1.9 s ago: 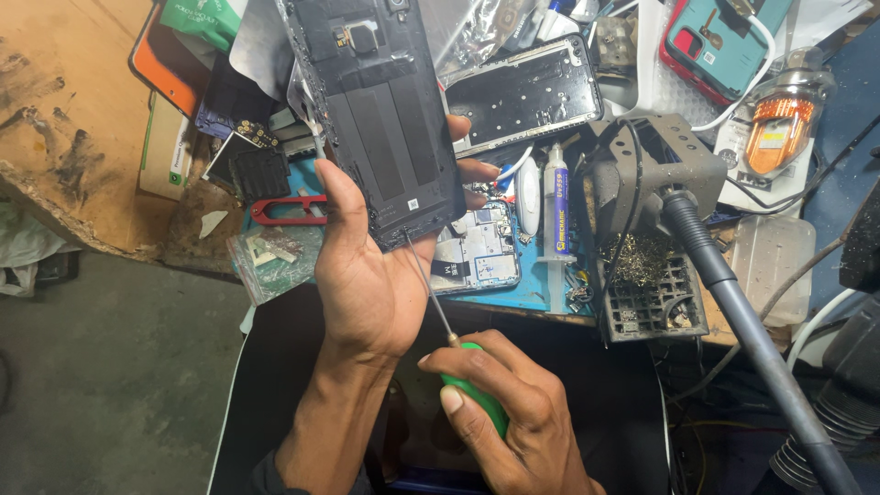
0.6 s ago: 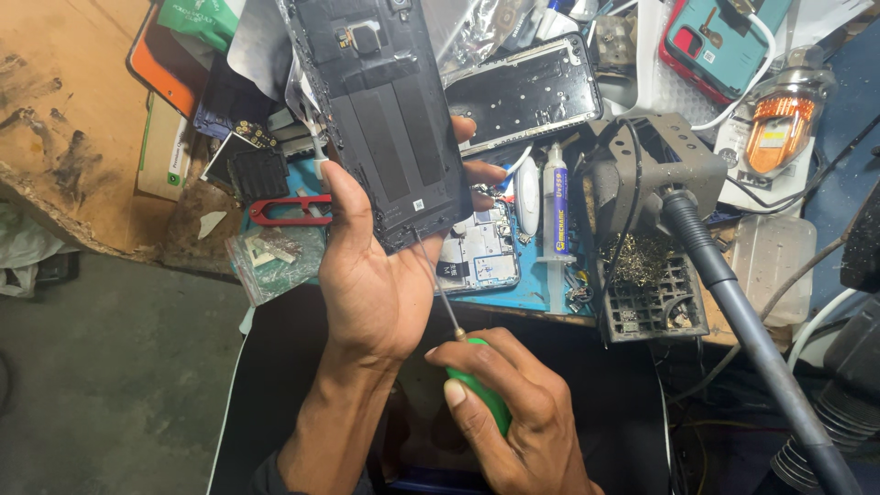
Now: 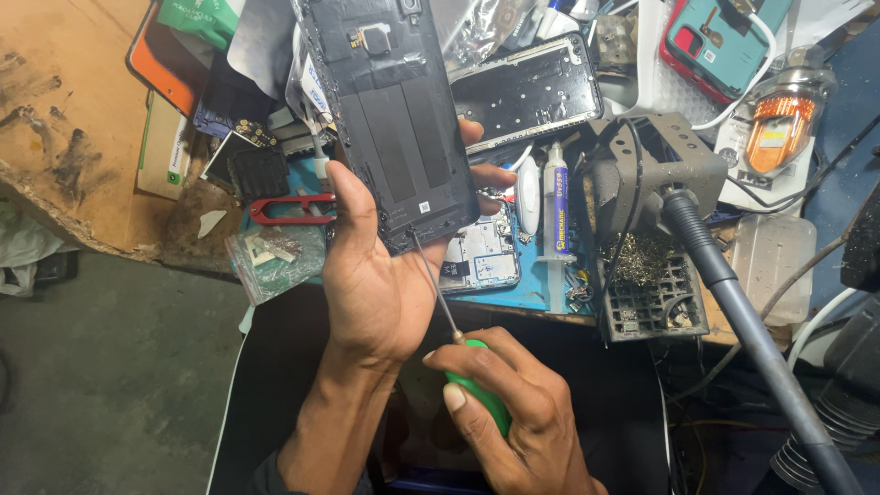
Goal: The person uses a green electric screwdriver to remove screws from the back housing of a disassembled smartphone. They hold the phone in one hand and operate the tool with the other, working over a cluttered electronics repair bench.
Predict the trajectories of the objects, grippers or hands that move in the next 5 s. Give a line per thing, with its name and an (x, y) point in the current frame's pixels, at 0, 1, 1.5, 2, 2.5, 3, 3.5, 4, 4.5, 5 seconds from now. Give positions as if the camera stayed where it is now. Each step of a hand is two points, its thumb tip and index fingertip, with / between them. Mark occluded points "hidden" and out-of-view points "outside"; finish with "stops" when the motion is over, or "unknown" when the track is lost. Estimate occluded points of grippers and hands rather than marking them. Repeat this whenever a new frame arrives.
black phone back cover: (392, 113) (385, 113) (382, 113) (378, 112) (382, 115) (375, 109) (371, 108) (382, 113) stops
green electric screwdriver: (473, 370) (485, 362) (482, 361) (485, 361) (488, 361) (488, 361) (475, 369) (470, 376) stops
left hand: (317, 163)/(442, 126) (312, 162)/(437, 129) (311, 162)/(437, 126) (306, 163)/(431, 126) (309, 164)/(435, 126) (306, 163)/(423, 113) (305, 163)/(422, 116) (308, 165)/(431, 119) stops
right hand: (450, 392)/(436, 359) (461, 381)/(448, 348) (458, 380)/(447, 350) (463, 378)/(450, 348) (465, 378)/(452, 347) (468, 376)/(449, 349) (454, 391)/(438, 359) (447, 398)/(431, 369) (446, 404)/(428, 373) (445, 406)/(425, 377)

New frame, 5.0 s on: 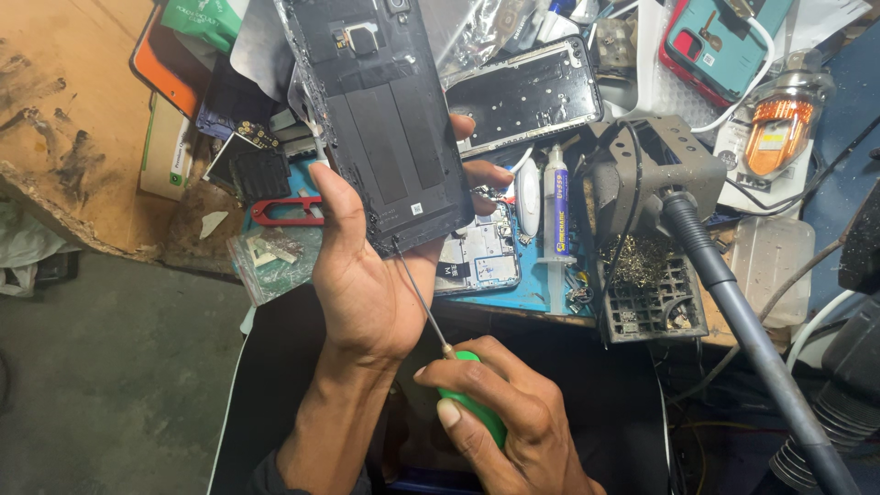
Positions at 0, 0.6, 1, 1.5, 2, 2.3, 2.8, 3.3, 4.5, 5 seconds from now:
black phone back cover: (382, 114) (380, 113) (383, 114) (386, 114) (387, 115) (386, 113) (385, 112) (389, 113) (409, 120) (402, 119)
left hand: (303, 164)/(430, 126) (302, 165)/(428, 121) (303, 166)/(430, 127) (303, 167)/(431, 126) (303, 167)/(431, 126) (306, 166)/(431, 123) (308, 167)/(433, 124) (311, 166)/(433, 126) (313, 169)/(457, 135) (318, 168)/(457, 139)

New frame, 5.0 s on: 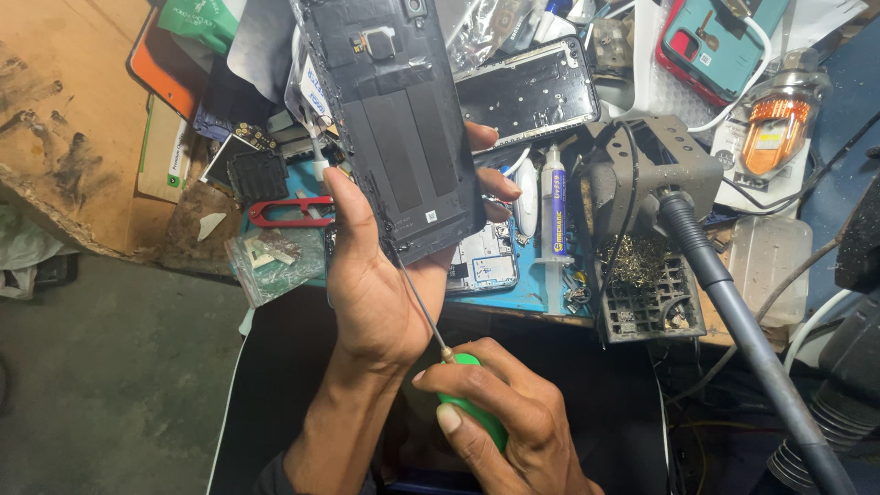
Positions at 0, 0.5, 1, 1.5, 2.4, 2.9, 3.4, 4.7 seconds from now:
black phone back cover: (397, 118) (384, 116) (396, 118) (392, 120) (409, 125) stops
left hand: (313, 168)/(453, 138) (300, 162)/(436, 127) (309, 167)/(449, 136) (308, 166)/(444, 132) (316, 175)/(459, 143) stops

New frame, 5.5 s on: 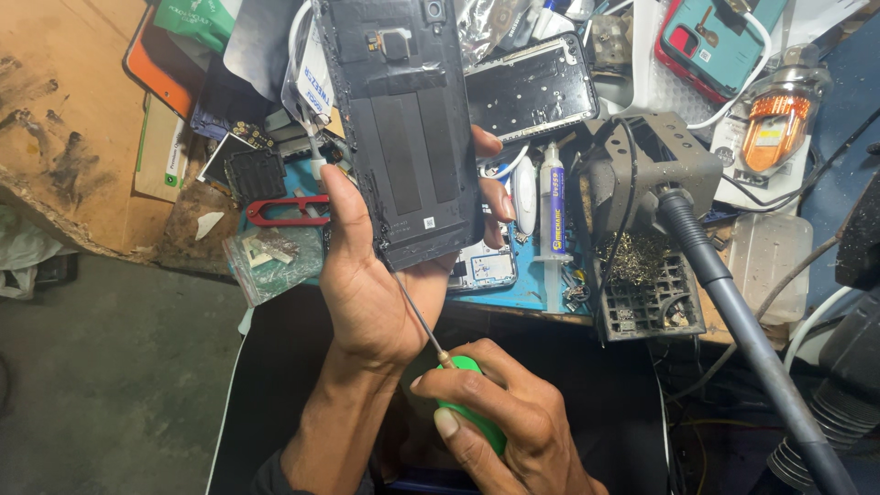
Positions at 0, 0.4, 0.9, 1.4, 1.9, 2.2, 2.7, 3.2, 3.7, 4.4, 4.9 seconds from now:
black phone back cover: (403, 122) (408, 123) (427, 130) (433, 130) (421, 129) (416, 128) (404, 125) (416, 129) (433, 131) (434, 134) (442, 132)
left hand: (306, 168)/(455, 138) (313, 170)/(462, 145) (334, 174)/(476, 149) (341, 174)/(482, 155) (330, 174)/(472, 151) (321, 171)/(467, 146) (303, 171)/(454, 148) (320, 177)/(467, 148) (338, 175)/(481, 152) (342, 178)/(483, 160) (347, 178)/(494, 161)

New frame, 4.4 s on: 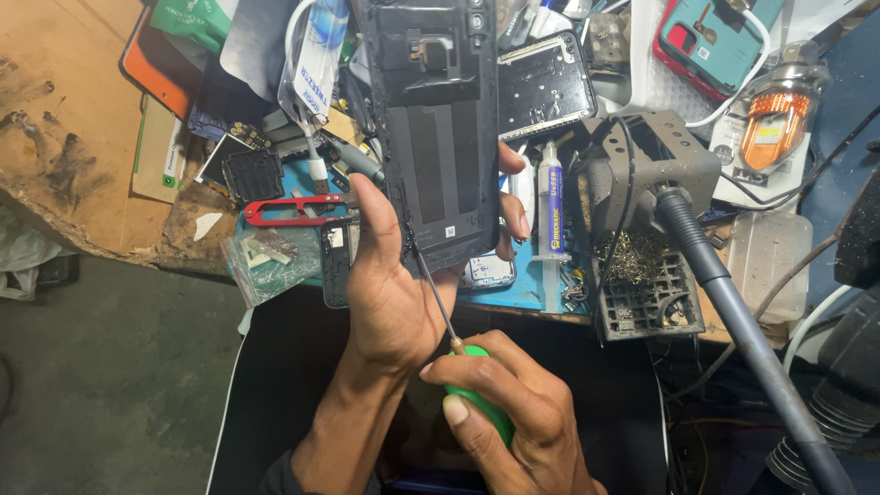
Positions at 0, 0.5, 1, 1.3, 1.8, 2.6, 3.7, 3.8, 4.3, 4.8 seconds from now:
black phone back cover: (435, 132) (443, 131) (440, 132) (430, 130) (415, 124) (441, 128) stops
left hand: (342, 178)/(484, 159) (347, 177)/(495, 160) (348, 173)/(489, 154) (336, 175)/(478, 149) (322, 174)/(467, 152) (351, 173)/(494, 158) (351, 173)/(496, 154) (350, 172)/(494, 152) (345, 177)/(496, 162) (341, 174)/(494, 163)

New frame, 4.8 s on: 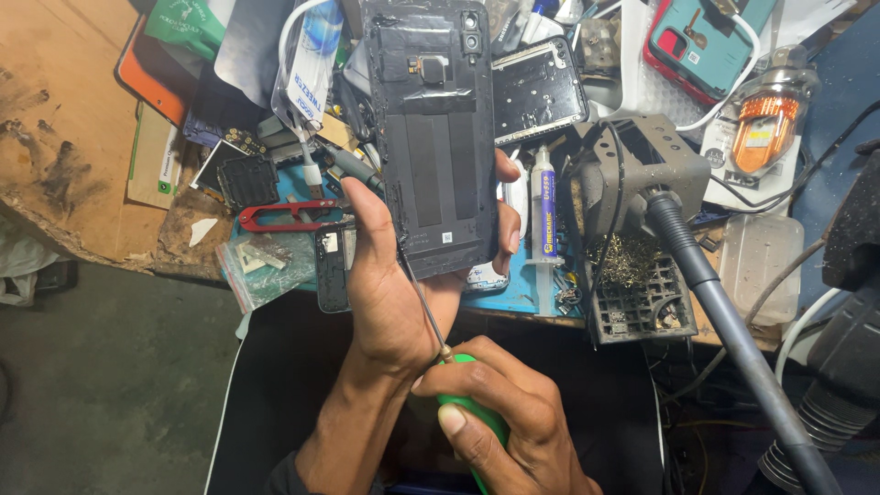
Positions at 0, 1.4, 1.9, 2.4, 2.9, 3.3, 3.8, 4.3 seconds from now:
black phone back cover: (433, 139) (427, 136) (443, 137) (449, 138) (455, 140) (464, 142) stops
left hand: (332, 180)/(484, 167) (326, 175)/(476, 162) (340, 182)/(491, 169) (347, 184)/(499, 175) (353, 185)/(507, 185) (361, 186)/(515, 190) (363, 183)/(516, 182) (369, 184)/(520, 181)

